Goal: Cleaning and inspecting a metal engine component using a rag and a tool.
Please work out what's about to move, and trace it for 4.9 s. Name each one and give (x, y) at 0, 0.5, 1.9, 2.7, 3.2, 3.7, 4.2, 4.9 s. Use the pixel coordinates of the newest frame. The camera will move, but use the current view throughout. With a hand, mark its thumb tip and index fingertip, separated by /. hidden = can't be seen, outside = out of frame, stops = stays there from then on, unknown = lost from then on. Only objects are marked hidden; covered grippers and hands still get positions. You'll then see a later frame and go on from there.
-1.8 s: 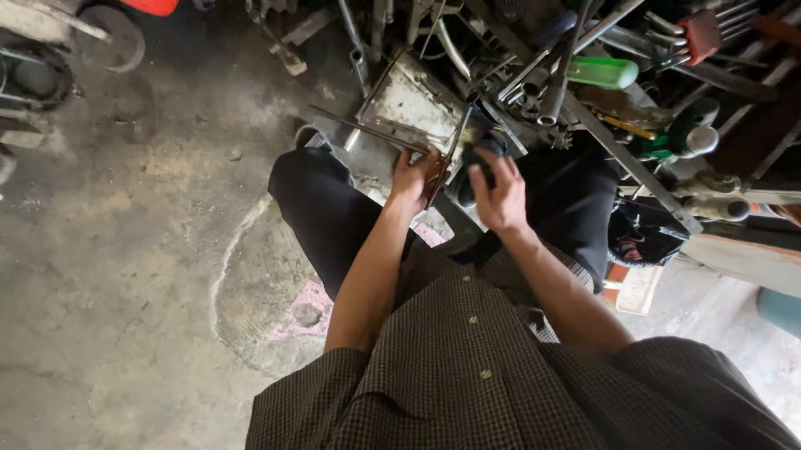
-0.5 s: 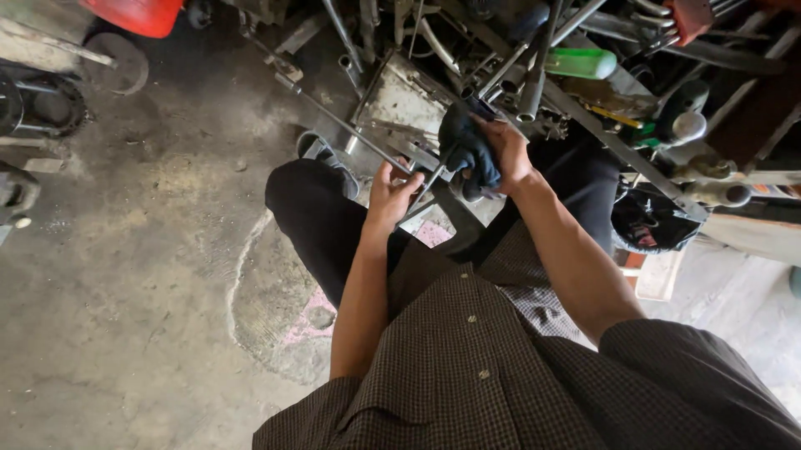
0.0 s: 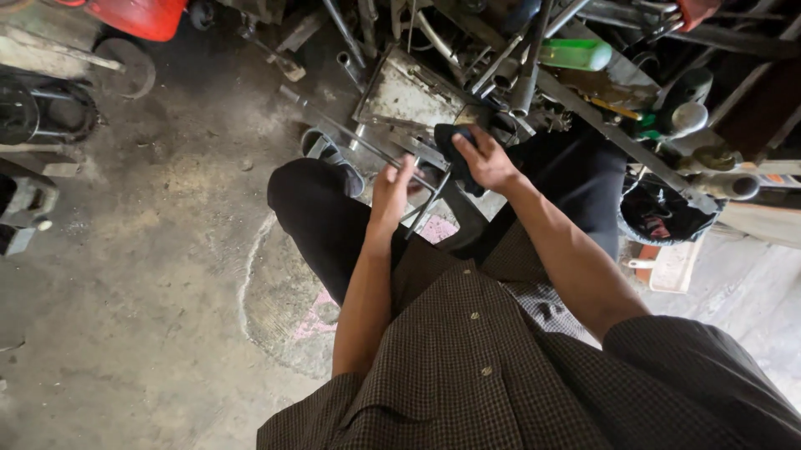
metal T-handle socket wrench: (373, 150) (336, 151) (419, 165) (403, 162) (399, 163) (398, 159) (413, 157) (407, 148)
dark blue rag: (458, 153) (441, 161) (438, 137) (461, 173) (460, 161) (457, 181) (465, 153) (465, 153)
left hand: (407, 159)/(414, 163) (332, 153)/(360, 163) (431, 174)/(434, 161) (427, 157)/(416, 164) (417, 150)/(407, 166) (421, 157)/(411, 159) (430, 152)/(414, 161) (409, 150)/(404, 155)
right hand: (458, 137)/(470, 126) (464, 143)/(447, 138) (438, 98)/(432, 99) (461, 136)/(448, 158) (451, 155)/(466, 140) (460, 136)/(436, 151) (453, 147)/(467, 117) (455, 141)/(472, 115)

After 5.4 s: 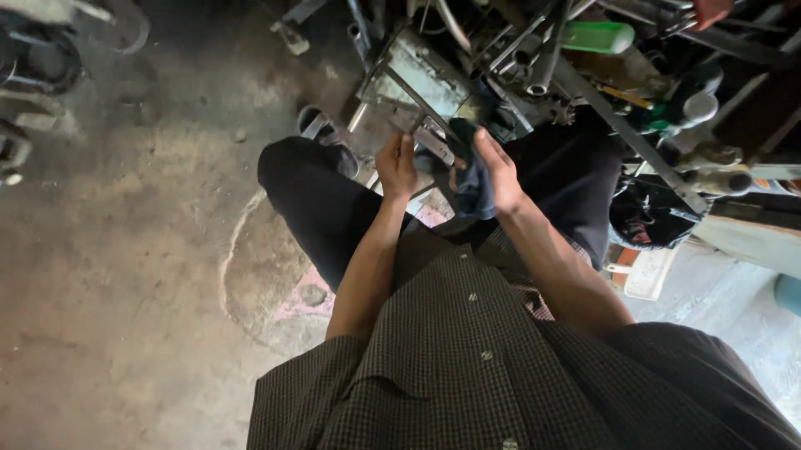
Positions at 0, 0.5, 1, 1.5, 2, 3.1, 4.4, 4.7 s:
metal T-handle socket wrench: (411, 132) (399, 148) (424, 152) (418, 158) (415, 176) (427, 124) (394, 150) (403, 158)
dark blue rag: (468, 172) (453, 146) (450, 127) (425, 117) (417, 116) (415, 159) (397, 194) (396, 199)
left hand: (408, 137)/(405, 152) (387, 148)/(387, 161) (421, 158)/(425, 153) (433, 198)/(411, 153) (419, 211)/(417, 178) (412, 176)/(411, 167) (372, 205)/(385, 208) (388, 205)/(383, 219)
right hand: (481, 131)/(458, 137) (482, 108)/(467, 109) (462, 76)/(453, 107) (433, 83)/(429, 85) (422, 86)/(423, 81) (415, 143)/(417, 135) (392, 184)/(389, 179) (389, 197)/(393, 195)

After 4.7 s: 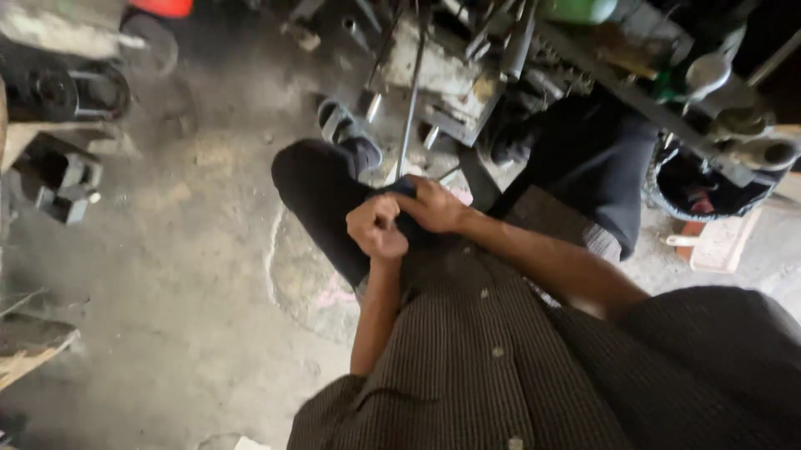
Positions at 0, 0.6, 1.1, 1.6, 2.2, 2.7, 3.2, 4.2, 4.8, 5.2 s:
metal T-handle socket wrench: (402, 160) (380, 151) (402, 173) (397, 165) (411, 117) (414, 150) (431, 162) (448, 170) (425, 173) (435, 166)
dark blue rag: (403, 200) (389, 199) (384, 126) (383, 100) (400, 103) (406, 153) (435, 162) (485, 167) (430, 160) (467, 150)
left hand: (382, 216)/(386, 225) (339, 219)/(358, 237) (388, 228)/(403, 247) (396, 234)/(399, 246) (428, 142)/(419, 146) (420, 144)/(420, 146) (455, 164)/(447, 163) (456, 175)/(448, 184) (443, 164)/(443, 168) (448, 166)/(440, 171)
right hand: (395, 199)/(401, 195) (376, 197)/(387, 208) (375, 81)/(378, 109) (393, 32)/(379, 84) (442, 39)/(417, 75) (415, 90)/(402, 140) (428, 115)/(434, 160) (498, 135)/(486, 134) (409, 184)/(420, 143) (438, 160)/(453, 133)

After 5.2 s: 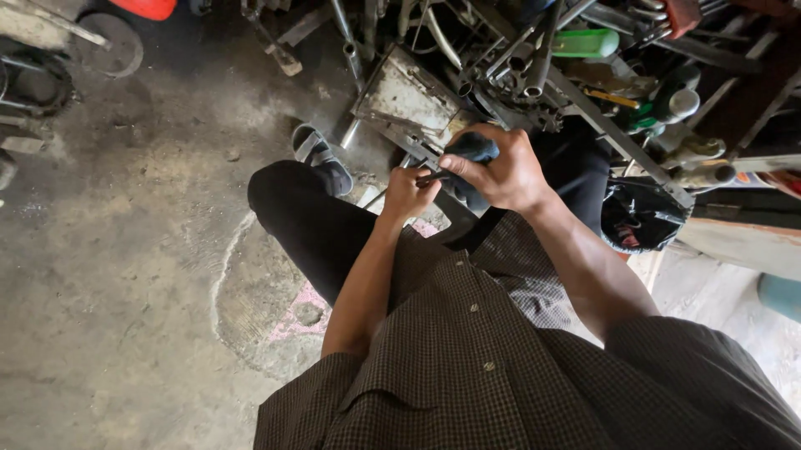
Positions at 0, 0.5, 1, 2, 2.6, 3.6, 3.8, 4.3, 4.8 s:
metal T-handle socket wrench: (432, 177) (433, 171) (425, 179) (424, 182) (432, 189) (402, 166) (414, 166) (415, 174) (429, 180)
dark blue rag: (471, 160) (477, 166) (434, 171) (439, 164) (450, 178) (472, 160) (463, 161) (453, 160) (485, 153)
left hand: (438, 182)/(430, 186) (438, 179)/(426, 188) (448, 176)/(445, 156) (443, 176)/(444, 166) (459, 192)/(448, 164) (422, 166)/(416, 180) (428, 169)/(418, 184) (423, 169)/(415, 175) (432, 175)/(430, 182)
right hand: (445, 166)/(458, 144) (526, 120)/(488, 125) (455, 156)/(423, 142) (431, 142)/(425, 156) (444, 143)/(431, 171) (464, 139)/(464, 135) (501, 116)/(467, 124) (438, 179)/(449, 140) (472, 145)/(480, 129)

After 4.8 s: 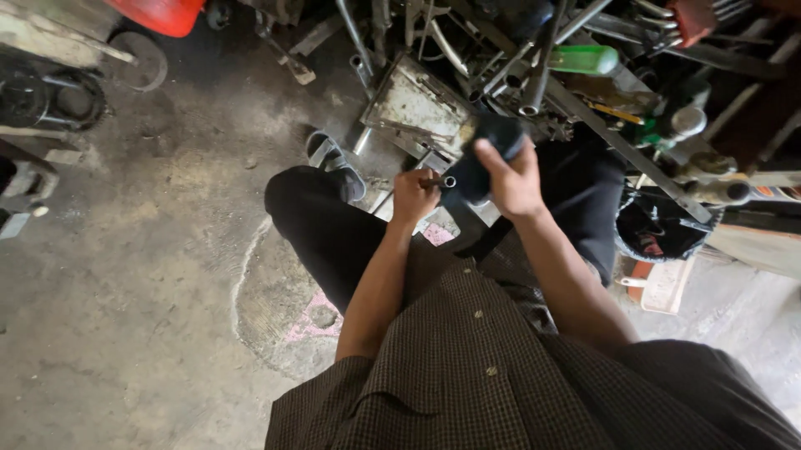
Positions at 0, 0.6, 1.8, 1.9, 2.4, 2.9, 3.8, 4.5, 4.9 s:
metal T-handle socket wrench: (432, 183) (430, 184) (434, 157) (430, 155) (434, 159) (422, 173) (430, 213) (411, 173) (418, 182)
dark blue rag: (486, 155) (471, 181) (453, 189) (451, 189) (451, 190) (439, 191) (425, 164) (399, 150) (399, 160)
left hand: (435, 177)/(433, 184) (434, 171)/(426, 182) (435, 201)/(436, 209) (439, 203)/(441, 222) (433, 204)/(436, 221) (435, 223)/(438, 234) (443, 287)/(440, 292) (344, 147)/(291, 133) (364, 172)/(355, 167)
right hand: (473, 147)/(480, 132) (456, 177)/(461, 159) (441, 197)/(436, 175) (438, 196)/(433, 176) (440, 177)/(438, 172) (431, 192)/(434, 171) (418, 149)/(423, 142) (391, 125)/(376, 100) (386, 158)/(373, 130)

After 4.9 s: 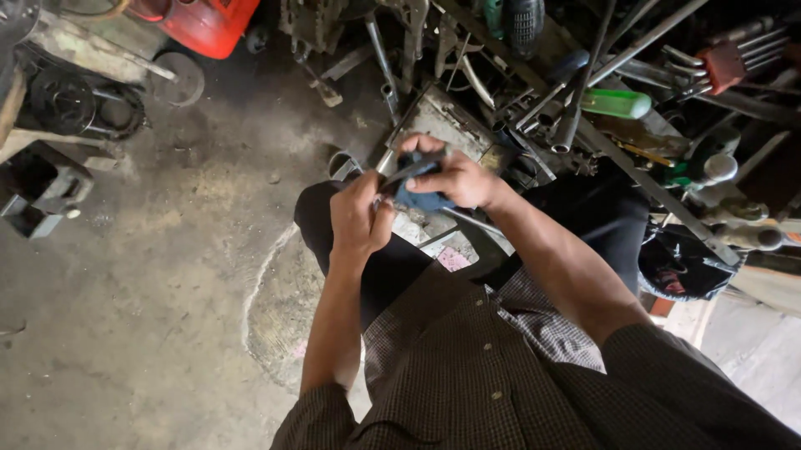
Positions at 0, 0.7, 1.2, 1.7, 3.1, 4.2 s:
metal T-handle socket wrench: (438, 206) (421, 170) (426, 178) (429, 184) (422, 187) (360, 189)
dark blue rag: (422, 185) (426, 186) (437, 198) (449, 185) (431, 148) (443, 190)
left hand: (387, 194)/(378, 189) (404, 187)/(398, 184) (411, 200)/(407, 198) (423, 208)/(422, 210) (412, 214)/(418, 229) (320, 197)/(353, 190)
right hand: (409, 183)/(398, 155) (441, 176)/(428, 161) (448, 185)/(435, 169) (458, 178)/(443, 162) (448, 134)/(437, 115) (441, 184)/(452, 167)

